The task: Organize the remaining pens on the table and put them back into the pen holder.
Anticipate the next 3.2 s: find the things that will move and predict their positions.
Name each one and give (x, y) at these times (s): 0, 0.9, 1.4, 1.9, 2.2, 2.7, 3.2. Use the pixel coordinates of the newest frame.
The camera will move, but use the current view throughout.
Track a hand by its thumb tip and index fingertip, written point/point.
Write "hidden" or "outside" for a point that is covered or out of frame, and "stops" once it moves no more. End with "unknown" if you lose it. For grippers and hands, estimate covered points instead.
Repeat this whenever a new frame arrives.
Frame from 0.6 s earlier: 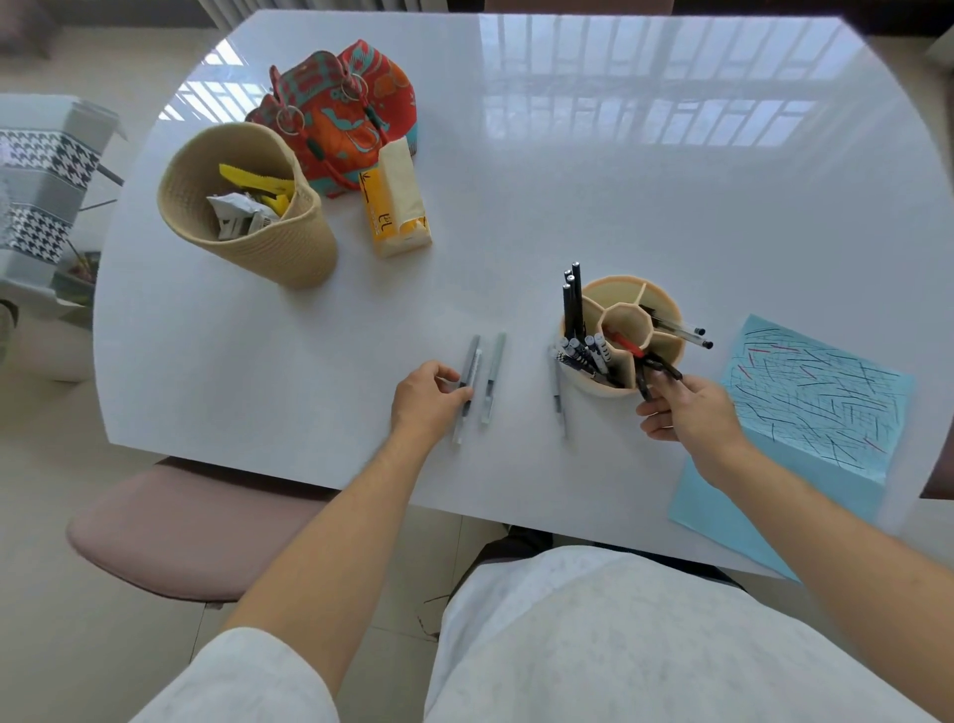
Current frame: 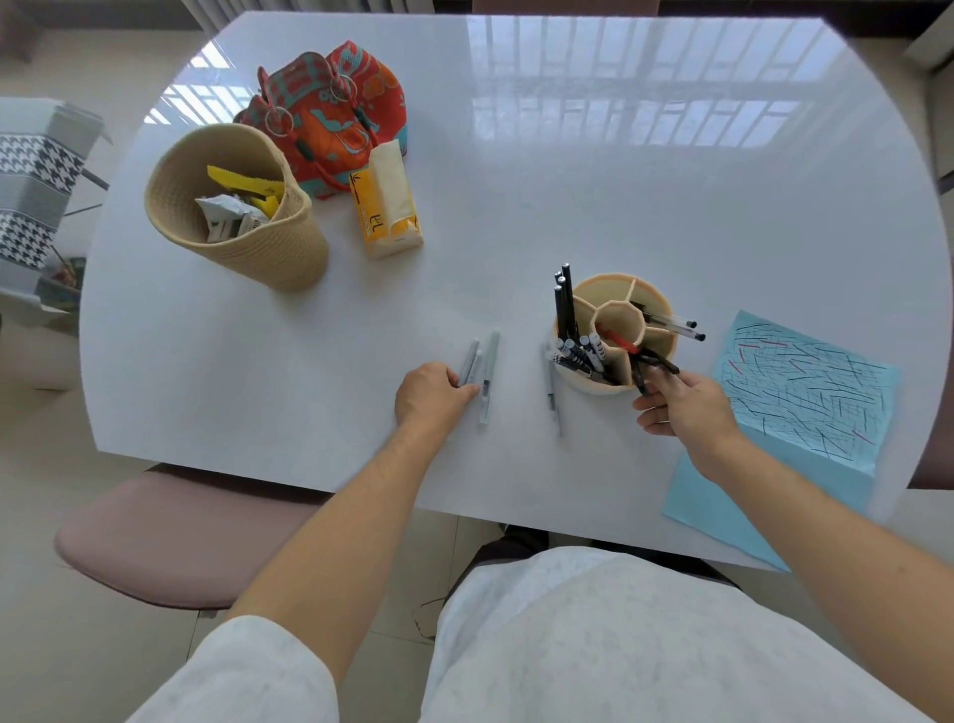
gray pen: (467, 379) (518, 354) (536, 352) (495, 362) (476, 331) (553, 278) (561, 296)
gray pen: (487, 379) (525, 349) (542, 349) (505, 356) (486, 324) (562, 278) (566, 283)
gray pen: (552, 391) (552, 391) (541, 384) (517, 367) (502, 327) (576, 283) (579, 296)
left hand: (472, 385)/(454, 397) (523, 370)/(510, 375) (541, 376)/(529, 386) (504, 356)/(517, 349) (489, 320)/(496, 313) (584, 293)/(580, 280) (606, 276)/(602, 301)
right hand: (651, 366)/(643, 389) (666, 366)/(656, 389) (668, 372)/(659, 392) (670, 364)/(664, 383) (711, 351)/(697, 359) (676, 359)/(683, 366) (676, 357)/(679, 366)

